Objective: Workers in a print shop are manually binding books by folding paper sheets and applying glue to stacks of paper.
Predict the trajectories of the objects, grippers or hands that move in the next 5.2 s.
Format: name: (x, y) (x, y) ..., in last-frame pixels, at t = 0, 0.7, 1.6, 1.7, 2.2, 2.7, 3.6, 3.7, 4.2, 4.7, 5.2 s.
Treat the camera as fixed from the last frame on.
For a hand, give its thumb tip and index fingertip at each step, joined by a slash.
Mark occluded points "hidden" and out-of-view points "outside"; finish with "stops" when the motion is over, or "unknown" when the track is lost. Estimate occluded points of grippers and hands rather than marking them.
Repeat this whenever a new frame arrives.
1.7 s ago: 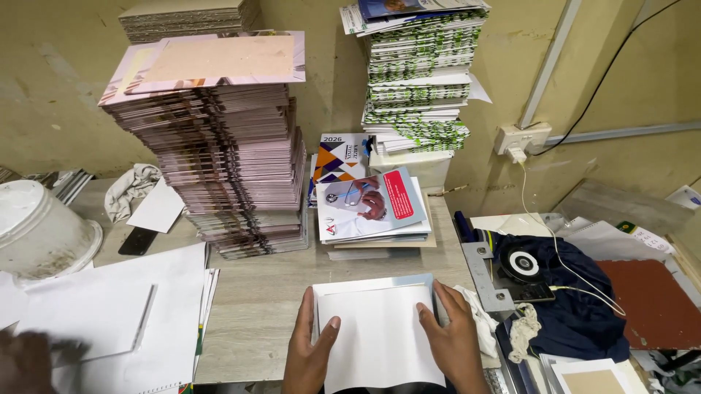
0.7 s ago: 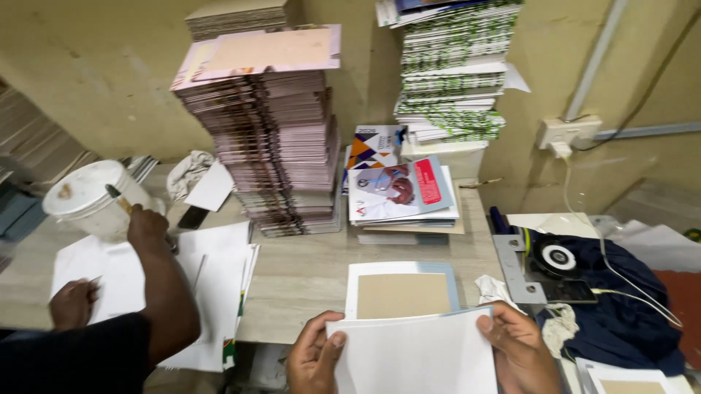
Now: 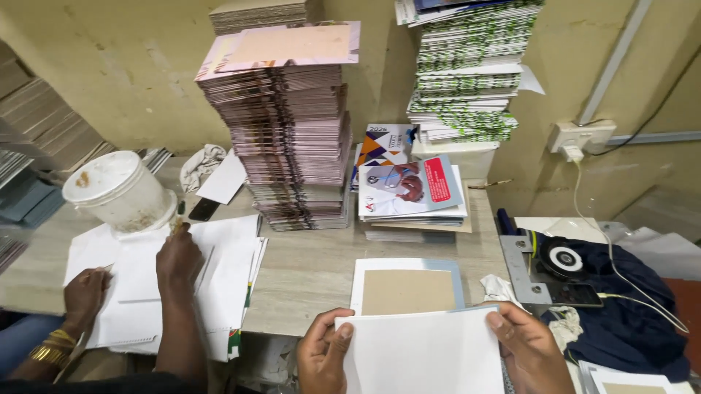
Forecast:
white-lined book cover: (422, 356) (426, 354) (419, 296) (410, 291) (410, 299) (406, 301) (410, 292) (411, 302) stops
white wiping cloth: (498, 290) (498, 290) (498, 290) (498, 290) (498, 290) (462, 304) (351, 329) (349, 317) (342, 265) (387, 291) (400, 353)
left hand: (348, 327)/(352, 318) (353, 327)/(357, 320) (406, 274)/(382, 236) (433, 284)/(413, 251) (441, 296)/(424, 262) (441, 298)/(420, 260) (184, 297)/(230, 278) (166, 293)/(218, 276) (161, 292)/(171, 262) (368, 253)/(370, 250) (366, 255)/(366, 271)
right hand: (489, 316)/(486, 325) (497, 312)/(489, 328) (456, 256)/(456, 257) (447, 255)/(459, 272) (465, 335)/(469, 343) (466, 294)/(468, 309) (347, 317)/(352, 326) (349, 284)/(355, 288) (357, 270)/(369, 277) (393, 284)/(400, 291) (407, 349)/(415, 355)

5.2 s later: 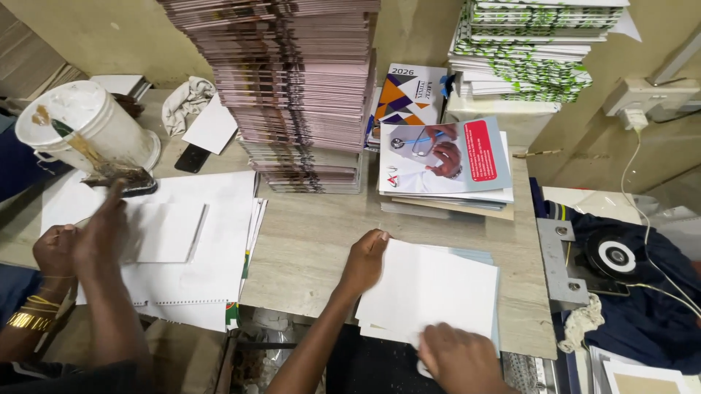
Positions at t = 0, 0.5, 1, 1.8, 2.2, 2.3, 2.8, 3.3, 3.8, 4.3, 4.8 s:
white-lined book cover: (429, 295) (429, 294) (428, 295) (429, 295) (429, 296) (432, 300) (424, 302) (439, 299) (433, 292) (467, 184) (449, 184)
white wiping cloth: (423, 361) (472, 283) (450, 280) (469, 361) (466, 293) (471, 293) (490, 295) (511, 298) (539, 318) stops
left hand: (384, 234)/(384, 252) (386, 235)/(393, 249) (385, 235)/(394, 249) (386, 236)/(395, 247) (411, 253)/(388, 231) (444, 294)/(420, 252) (509, 374)/(499, 311) (425, 277)/(394, 237) (403, 260)/(373, 232) (431, 170)/(384, 141) (419, 165)/(384, 144)
right hand: (424, 341)/(432, 348) (477, 261)/(482, 277) (453, 253)/(455, 265) (468, 339)/(471, 345) (465, 282)/(469, 289) (440, 258)/(450, 264) (370, 243)/(377, 239) (502, 265)/(507, 274) (497, 279)/(498, 266) (523, 170)/(550, 146) (492, 159)/(513, 158)

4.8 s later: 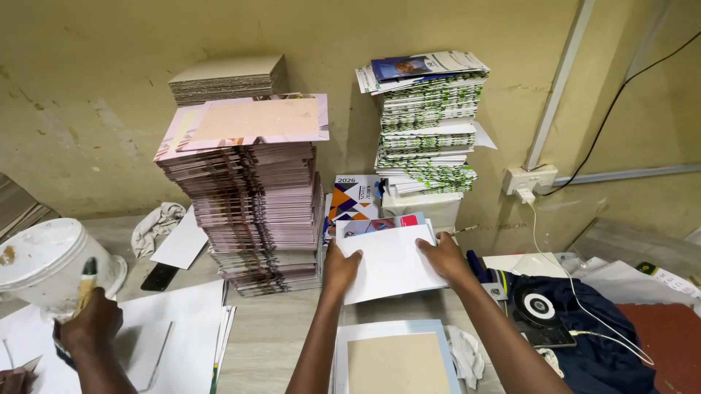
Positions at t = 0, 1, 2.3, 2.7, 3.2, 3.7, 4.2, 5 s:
white-lined book cover: (392, 263) (397, 281) hidden hidden hidden hidden hidden hidden
stack of printed book covers: (381, 227) (397, 278) (401, 333) (399, 339) (386, 357) (399, 356) (417, 351) (419, 345)
left hand: (364, 251)/(336, 238) (355, 257)/(352, 270) (371, 343)/(342, 327) (372, 359)/(338, 335) (373, 363)/(341, 331) (386, 355)/(349, 321) (426, 355)/(393, 341) (386, 351)/(362, 320)
right hand: (419, 238)/(437, 235) (420, 245)/(424, 261) (427, 336)/(451, 307) (424, 350)/(449, 306) (424, 365)/(428, 323) (444, 359)/(441, 326) (441, 365)/(442, 337) (449, 340)/(458, 329)

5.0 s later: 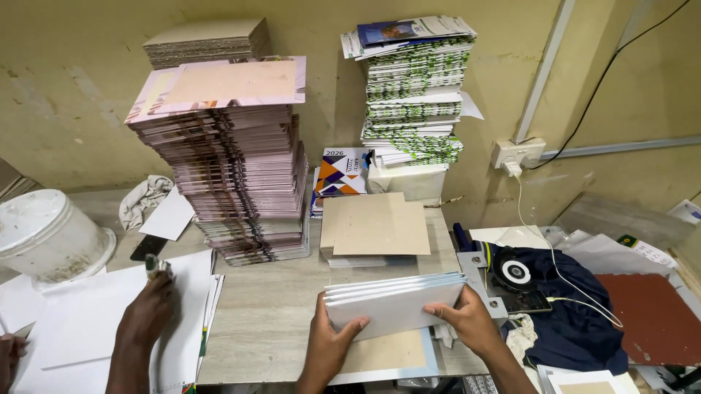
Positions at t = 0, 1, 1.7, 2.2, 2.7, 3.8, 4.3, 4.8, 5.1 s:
stack of printed book covers: (394, 306) (381, 313) (381, 313) (383, 313) (391, 298) (369, 208) stops
left hand: (364, 314)/(343, 286) (421, 313)/(398, 277) (338, 295)/(320, 272) (346, 317)/(329, 312) (353, 281)/(328, 264) (383, 204)/(370, 193) (384, 207)/(368, 189) (362, 247)/(355, 230) (284, 317)/(269, 301)
right hand: (426, 305)/(437, 295) (406, 293)/(411, 292) (418, 311)/(425, 290) (415, 315)/(431, 313) (422, 293)/(432, 284) (394, 205)/(407, 196) (426, 293)/(425, 277) (435, 319)/(438, 298) (433, 315)/(436, 292)

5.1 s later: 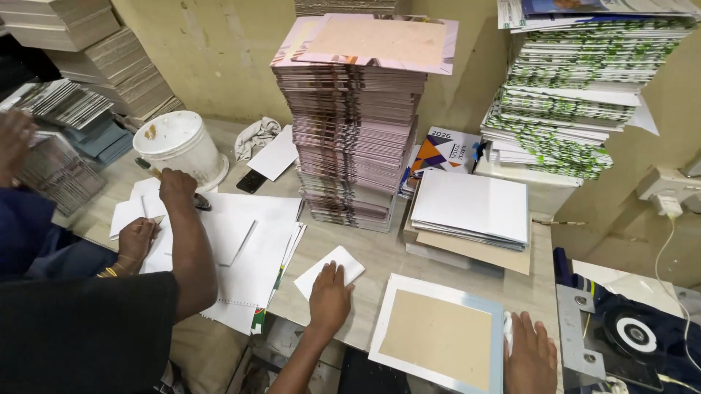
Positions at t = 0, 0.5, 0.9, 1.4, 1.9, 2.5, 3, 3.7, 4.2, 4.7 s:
white paper sheet: (329, 274) (382, 302) (439, 354) (477, 388) (450, 365) (446, 341) (449, 364) (456, 377) (455, 376) (466, 368)
blue-edged cardboard cover: (438, 335) (438, 335) (438, 335) (438, 335) (438, 335) (462, 299) (470, 329) (489, 341) (499, 346) (520, 338)
left hand: (350, 283)/(340, 263) (372, 317)/(379, 288) (415, 370)/(431, 347) outside/(455, 384) (409, 333)/(409, 341) (400, 304)/(387, 285) (398, 309)/(391, 288) (391, 320)/(392, 297) (392, 318)/(397, 301) (399, 321)/(395, 303)
right hand: (505, 337)/(515, 315) (502, 336)/(505, 322) (475, 341)/(482, 327) (475, 365)/(475, 365) (495, 364)/(497, 372) (496, 328)/(502, 321) (510, 340)/(509, 335) (516, 350)/(520, 346) (523, 358)/(539, 370) (541, 352)/(550, 365)

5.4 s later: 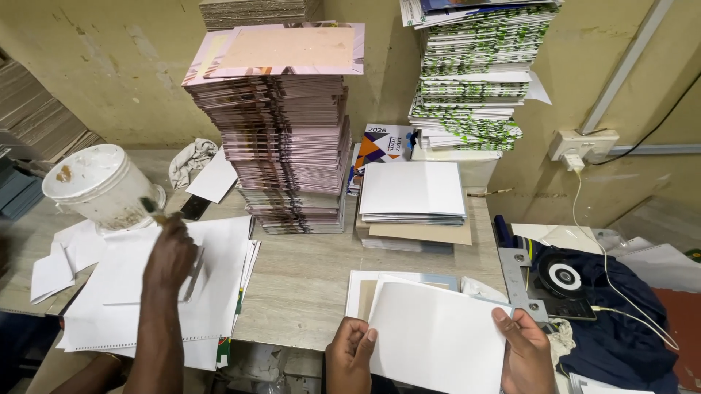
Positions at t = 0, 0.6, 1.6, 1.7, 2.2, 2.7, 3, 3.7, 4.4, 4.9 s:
white wiping cloth: (482, 290) (482, 290) (482, 290) (482, 290) (482, 290) (482, 290) (482, 290) (439, 284) (327, 349) (381, 263)
white paper sheet: (436, 337) (436, 354) (422, 359) (425, 361) (425, 363) (404, 316) (405, 318) (394, 310) (396, 312) (408, 333)
blue-edged cardboard cover: (476, 301) (480, 315) hidden hidden hidden (451, 285) (450, 273) (421, 270) (413, 285) (432, 328)
left hand: (373, 328)/(371, 342) (383, 315)/(381, 325) (360, 326)/(360, 312) (360, 328)/(360, 313) (361, 333)/(362, 313) (448, 314)/(430, 277) (457, 332)/(436, 288) (474, 364)/(444, 308) (457, 360)/(447, 321) (394, 310)/(367, 277)
right hand: (499, 311)/(509, 323) (502, 321)/(514, 330) (495, 328)/(500, 356) (496, 330)/(504, 358) (498, 327)/(499, 352) (451, 307)/(469, 311) (474, 345)/(475, 332) (444, 285)/(455, 297) (340, 333)/(340, 342) (391, 266)/(399, 271)

